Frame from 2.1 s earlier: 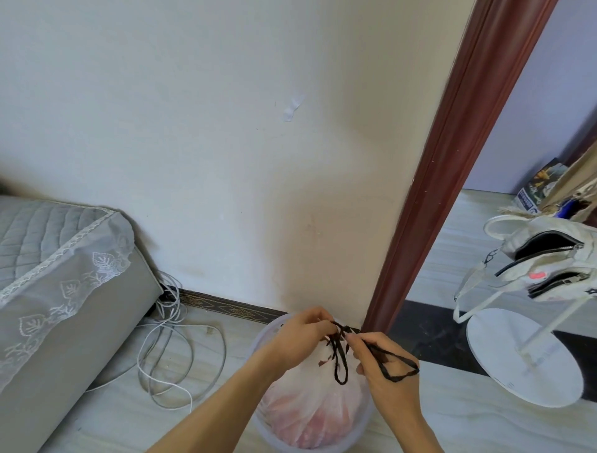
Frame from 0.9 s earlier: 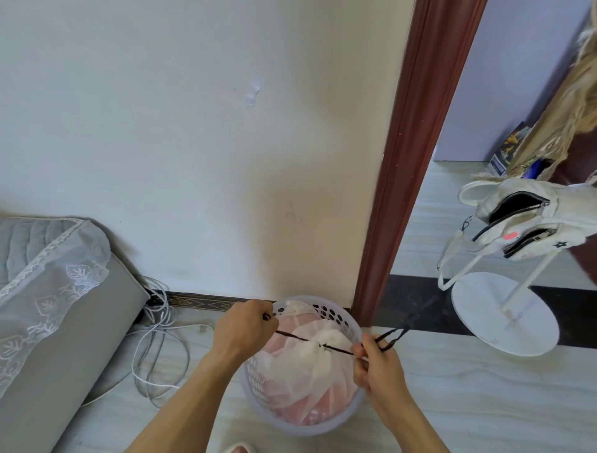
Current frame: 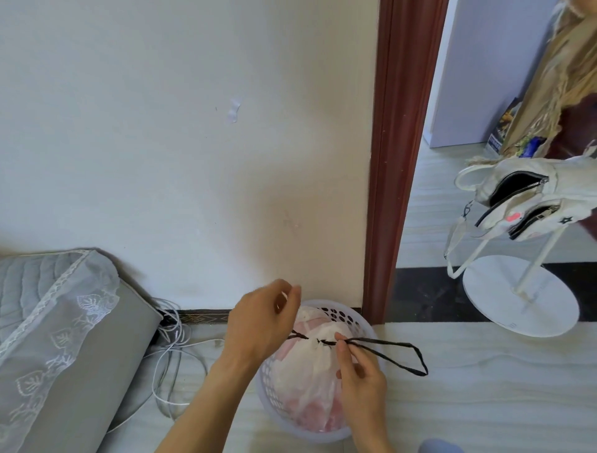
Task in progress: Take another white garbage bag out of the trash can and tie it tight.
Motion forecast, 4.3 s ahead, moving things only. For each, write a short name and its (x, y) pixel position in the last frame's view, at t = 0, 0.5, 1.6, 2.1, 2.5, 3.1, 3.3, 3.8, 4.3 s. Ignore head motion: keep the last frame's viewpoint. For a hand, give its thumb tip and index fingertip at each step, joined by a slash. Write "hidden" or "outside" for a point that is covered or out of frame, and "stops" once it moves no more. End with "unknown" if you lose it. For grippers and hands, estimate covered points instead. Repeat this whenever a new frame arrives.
white garbage bag with black drawstring and pink contents: (309, 374) (311, 379) (319, 386) (320, 390) (314, 386) (317, 393) (318, 390) (318, 387) (318, 385)
left hand: (300, 287)/(296, 301) (319, 327)/(322, 335) (330, 325)/(331, 324) (339, 338)/(337, 338) (331, 347)/(334, 347) (335, 346)/(332, 346) (332, 342)/(334, 346) (332, 324)/(335, 329) (337, 329)/(338, 334)
right hand: (338, 342)/(334, 336) (343, 335)/(334, 330) (336, 338)/(325, 334) (341, 326)/(333, 332) (334, 346)/(330, 346) (335, 353)/(337, 353) (339, 354)/(341, 340) (340, 326)/(342, 330) (337, 326)/(336, 328)

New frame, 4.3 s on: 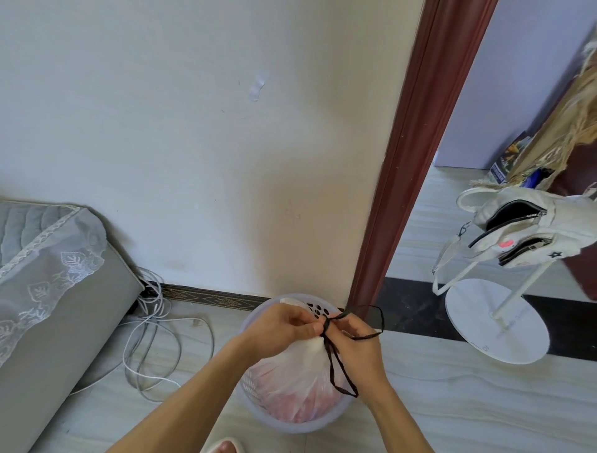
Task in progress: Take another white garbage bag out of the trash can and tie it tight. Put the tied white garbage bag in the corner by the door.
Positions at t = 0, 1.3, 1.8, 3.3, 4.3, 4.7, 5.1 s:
white garbage bag with black drawstring and pink contents: (296, 375) (300, 370) (290, 365) (213, 70) hidden hidden hidden
left hand: (324, 324)/(323, 329) (259, 337)/(275, 323) (247, 329)/(240, 317) (213, 277)/(214, 287) unknown
right hand: (323, 321)/(322, 322) (348, 317)/(353, 347) (330, 317)/(322, 342) (285, 20)/(288, 25) unknown

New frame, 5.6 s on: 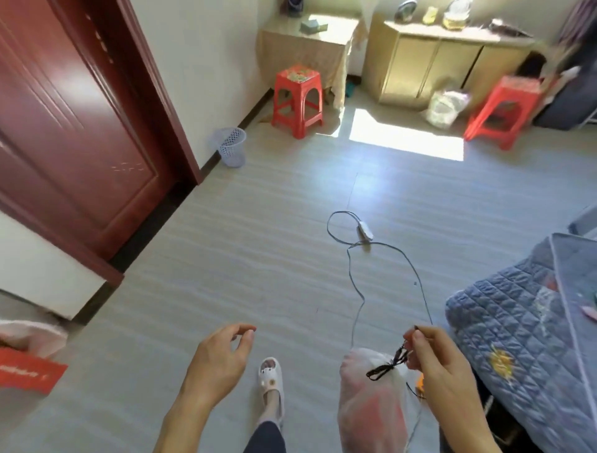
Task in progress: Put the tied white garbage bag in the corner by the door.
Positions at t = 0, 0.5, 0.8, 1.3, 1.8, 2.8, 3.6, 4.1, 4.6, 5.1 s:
white garbage bag with black drawstring and pink contents: (373, 403) (374, 203) (400, 153) (465, 96) (506, 64) outside outside outside outside outside
left hand: (251, 330)/(255, 327) (328, 166)/(332, 168) (374, 124)/(378, 126) (432, 80)/(437, 79) (494, 46)/(497, 48) outside outside outside outside outside
right hand: (412, 335)/(400, 340) (434, 195)/(425, 193) (444, 145)/(437, 141) (492, 91)/(488, 85) (548, 60)/(543, 57) outside outside outside outside outside

